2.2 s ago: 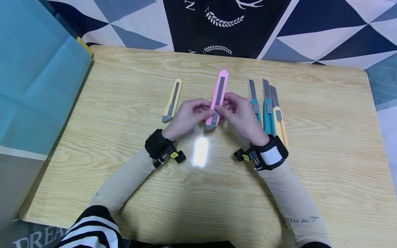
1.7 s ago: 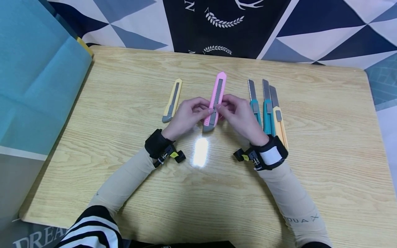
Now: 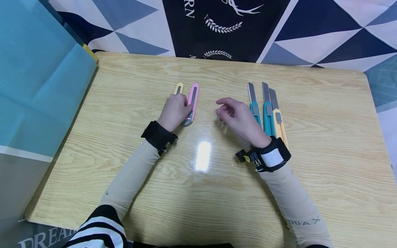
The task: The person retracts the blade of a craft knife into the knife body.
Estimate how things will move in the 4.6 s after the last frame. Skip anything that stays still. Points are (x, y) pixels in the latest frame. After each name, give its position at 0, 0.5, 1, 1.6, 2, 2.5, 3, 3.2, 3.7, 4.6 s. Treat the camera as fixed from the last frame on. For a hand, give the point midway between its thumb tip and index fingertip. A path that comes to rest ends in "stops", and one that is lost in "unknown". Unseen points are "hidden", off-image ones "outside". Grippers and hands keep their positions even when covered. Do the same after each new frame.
teal craft knife: (255, 113) (255, 113) (255, 113) (253, 120) (251, 120) (249, 123) (242, 119) (237, 115) (235, 111) (233, 112)
left hand: (196, 107) (195, 108) (199, 102) (216, 112) (217, 114) (218, 115) (226, 124) (230, 130) (230, 134) (229, 136)
right hand: (223, 106) (230, 102) (262, 93) (260, 104) (257, 111) (253, 115) (246, 106) (243, 105) (245, 96) (241, 97)

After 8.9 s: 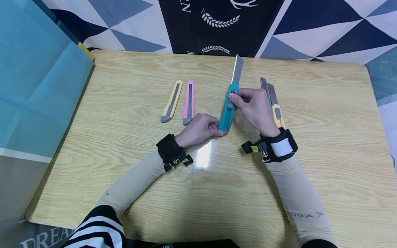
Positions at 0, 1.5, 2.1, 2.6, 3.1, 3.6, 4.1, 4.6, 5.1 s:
right hand: (236, 95) (234, 99) (233, 100) (234, 100) (234, 100) (232, 102) stops

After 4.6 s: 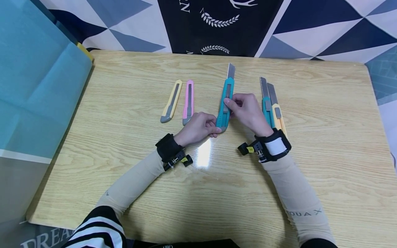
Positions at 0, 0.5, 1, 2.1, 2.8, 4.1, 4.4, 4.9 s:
teal craft knife: (225, 104) (224, 104) (224, 103) (223, 98) (222, 96) (221, 96) stops
left hand: (226, 130) (226, 130) (225, 130) (225, 126) (223, 124) stops
right hand: (232, 103) (230, 104) (230, 106) (228, 107) (228, 107) (226, 107) stops

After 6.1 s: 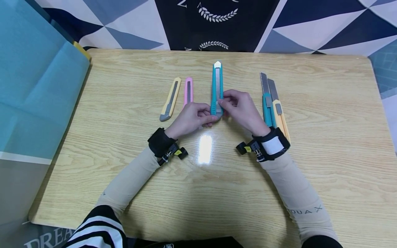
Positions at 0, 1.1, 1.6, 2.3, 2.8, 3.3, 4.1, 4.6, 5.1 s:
teal craft knife: (217, 91) (208, 103) (206, 101) stops
teal craft knife: (269, 110) (269, 110) (269, 110) (269, 110) (269, 110) (269, 110) (262, 116) (258, 118) (245, 114)
left hand: (222, 119) (215, 107) (218, 111) (218, 112) (218, 111) (221, 114) (224, 117) (225, 118) (228, 120)
right hand: (226, 99) (218, 109) (218, 108) (218, 108) (243, 90) (274, 92) (268, 103) (261, 107) (247, 97)

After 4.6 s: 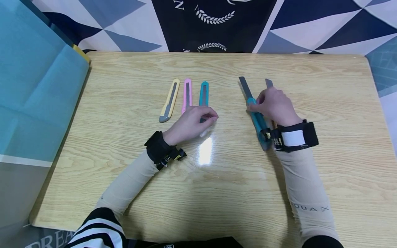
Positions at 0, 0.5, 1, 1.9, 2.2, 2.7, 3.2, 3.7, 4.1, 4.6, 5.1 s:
teal craft knife: (256, 118) (242, 114) (234, 103) stops
left hand: (223, 118) (227, 120) (230, 123) (229, 130) stops
right hand: (259, 108) (245, 97) (245, 86) (246, 84) (246, 85) (246, 86) (246, 86) (245, 88) stops

